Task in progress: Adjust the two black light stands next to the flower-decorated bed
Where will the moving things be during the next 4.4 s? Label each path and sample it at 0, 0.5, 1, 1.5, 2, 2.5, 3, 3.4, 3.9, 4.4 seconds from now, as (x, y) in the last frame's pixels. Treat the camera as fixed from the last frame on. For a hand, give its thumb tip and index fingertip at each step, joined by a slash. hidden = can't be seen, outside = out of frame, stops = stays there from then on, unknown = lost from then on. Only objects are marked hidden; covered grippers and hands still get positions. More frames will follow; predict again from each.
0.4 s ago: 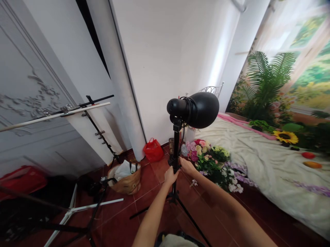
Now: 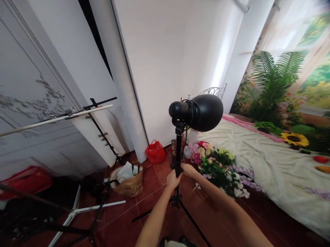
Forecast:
black light stand with dome reflector lamp: (179, 145) (179, 145) (179, 145) (179, 145) (180, 132) (180, 120) stops
left hand: (181, 174)/(178, 171) (182, 174)/(178, 171) (182, 173)/(178, 170) (179, 176)/(179, 174) (181, 174)/(177, 169) (184, 163)/(183, 164) stops
right hand: (183, 171)/(178, 169) (184, 171)/(181, 167) (190, 179)/(185, 169) (173, 166)/(177, 159) (172, 153)/(178, 146) (171, 141)/(178, 135) (183, 154)/(181, 150) (183, 164)/(185, 164) (186, 166)/(186, 165) (183, 161)/(184, 161)

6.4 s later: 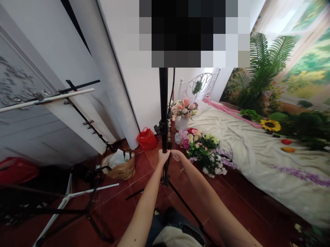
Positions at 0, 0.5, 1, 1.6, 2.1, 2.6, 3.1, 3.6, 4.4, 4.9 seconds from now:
left hand: (170, 151)/(169, 153) (171, 150)/(170, 153) (177, 214)/(174, 214) outside unknown

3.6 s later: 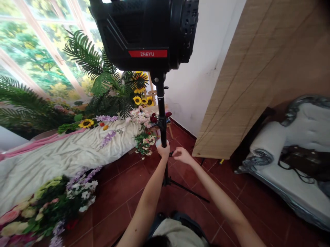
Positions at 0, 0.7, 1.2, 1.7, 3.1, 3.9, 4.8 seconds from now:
black light stand with red-labeled ZHEYU studio light: (162, 121) (163, 120) (164, 130) (164, 138) stops
left hand: (167, 142)/(167, 146) (170, 149)/(167, 147) (169, 151)/(167, 148) unknown
right hand: (174, 158)/(174, 155) (157, 129)/(162, 126) (159, 140)/(163, 137) (162, 149)/(161, 146) unknown

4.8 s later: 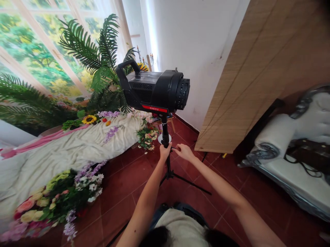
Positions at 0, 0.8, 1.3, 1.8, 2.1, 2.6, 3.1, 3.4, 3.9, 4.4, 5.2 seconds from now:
black light stand with red-labeled ZHEYU studio light: (166, 132) (169, 139) (169, 139) hidden hidden hidden hidden hidden hidden hidden hidden
left hand: (171, 143)/(170, 145) (159, 176)/(160, 178) outside outside unknown

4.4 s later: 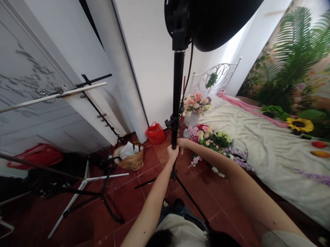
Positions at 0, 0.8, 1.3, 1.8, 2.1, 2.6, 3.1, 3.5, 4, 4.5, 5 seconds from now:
black light stand with dome reflector lamp: (176, 102) (176, 102) (176, 103) (177, 102) (177, 102) (177, 98) (178, 89) (175, 124) (174, 129) stops
left hand: (178, 145)/(177, 148) (178, 144)/(178, 147) (178, 145)/(177, 148) (177, 145)/(177, 148) (177, 145)/(177, 148) (180, 148)/(177, 147) (177, 154)/(174, 151) stops
right hand: (179, 151)/(176, 146) (180, 148)/(178, 146) (180, 152)/(178, 149) (185, 155)/(179, 151) (177, 134)/(179, 122) (168, 120)/(172, 115) (167, 113)/(171, 107) (169, 140)/(171, 137) (169, 145)/(171, 141) (181, 151)/(178, 148) (179, 144)/(178, 145)

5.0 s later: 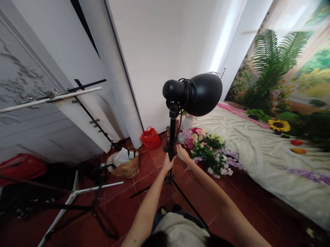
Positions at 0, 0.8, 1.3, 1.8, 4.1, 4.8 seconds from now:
left hand: (176, 157)/(172, 153) (175, 157)/(172, 153) (175, 157)/(172, 153) (175, 158)/(172, 154) outside unknown
right hand: (177, 147)/(176, 148) (179, 157)/(174, 152) (177, 153)/(175, 151) unknown

